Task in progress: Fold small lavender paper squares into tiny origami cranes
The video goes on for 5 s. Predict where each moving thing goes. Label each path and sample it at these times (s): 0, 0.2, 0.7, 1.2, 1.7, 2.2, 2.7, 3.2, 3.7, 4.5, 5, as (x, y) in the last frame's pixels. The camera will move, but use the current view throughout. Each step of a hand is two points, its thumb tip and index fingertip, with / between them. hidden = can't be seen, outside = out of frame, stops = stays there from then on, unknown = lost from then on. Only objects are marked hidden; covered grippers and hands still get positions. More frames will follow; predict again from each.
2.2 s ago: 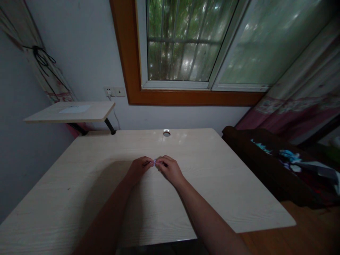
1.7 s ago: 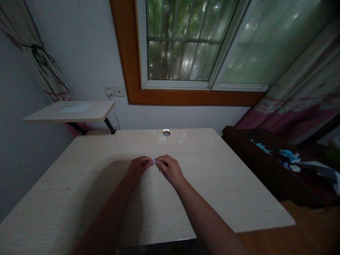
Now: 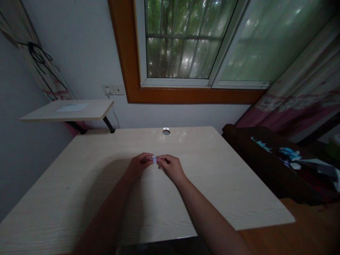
tiny lavender origami crane: (155, 159) (154, 160) (154, 156) (164, 149) (165, 148) (163, 149) (161, 149) (161, 150) (160, 150) (174, 146) (196, 151)
left hand: (152, 162)/(153, 156) (153, 161)/(154, 160) (152, 160)/(150, 151) (149, 158)/(148, 150) (149, 158)/(150, 153) (149, 157)/(150, 153) (149, 157)/(150, 154) (149, 157)/(150, 154) stops
right hand: (158, 160)/(157, 160) (157, 161)/(156, 160) (161, 157)/(160, 158) (171, 152)/(170, 152) (172, 152)/(170, 153) (170, 153)/(168, 153) (169, 153)/(167, 153) (169, 153)/(166, 153) (169, 153)/(166, 154) (180, 148)/(179, 150) (198, 154)/(201, 158)

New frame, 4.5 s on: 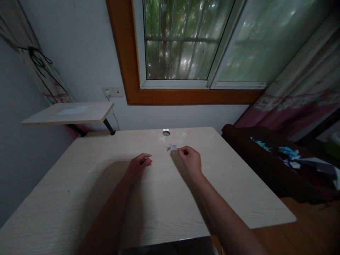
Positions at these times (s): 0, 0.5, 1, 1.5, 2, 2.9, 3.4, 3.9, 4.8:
tiny lavender origami crane: (174, 147) (196, 152) stops
left hand: (150, 159)/(151, 157) (149, 160)/(152, 158) (150, 160)/(152, 159) (159, 184)/(160, 162) (156, 186)/(157, 164) stops
right hand: (180, 149)/(179, 151) (198, 155)/(201, 158) (190, 162)/(193, 164) (166, 181)/(165, 159) (159, 187)/(157, 164) unknown

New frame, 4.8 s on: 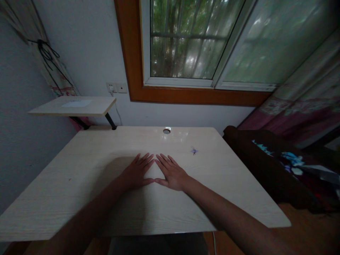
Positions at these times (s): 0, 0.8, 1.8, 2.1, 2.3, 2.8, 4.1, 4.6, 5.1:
tiny lavender origami crane: (194, 151) (194, 151) (194, 151) (194, 151) (194, 151) (194, 151) (206, 147) (258, 139) (264, 140)

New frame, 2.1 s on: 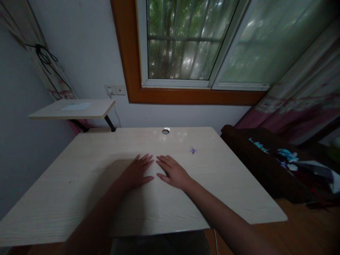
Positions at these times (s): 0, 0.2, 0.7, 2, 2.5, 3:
tiny lavender origami crane: (193, 151) (193, 151) (193, 150) (204, 146) (254, 137) (259, 138)
left hand: (152, 179)/(155, 161) (149, 172)/(153, 161) (147, 168)/(151, 163) stops
right hand: (158, 175)/(156, 162) (168, 164)/(165, 159) (196, 149)/(197, 151) (208, 145)/(209, 148) (258, 137)/(261, 138) (263, 139)/(267, 140)

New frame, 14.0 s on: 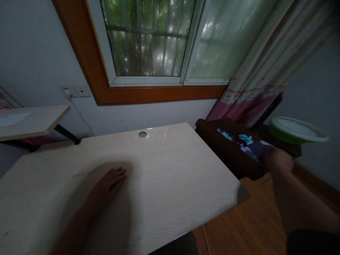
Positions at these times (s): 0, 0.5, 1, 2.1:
lavender paper square: (259, 148) (253, 133) (226, 125) (132, 173)
right hand: (267, 152)/(269, 154) (261, 138)/(264, 137) (232, 128)/(231, 130) (139, 167)/(140, 173)

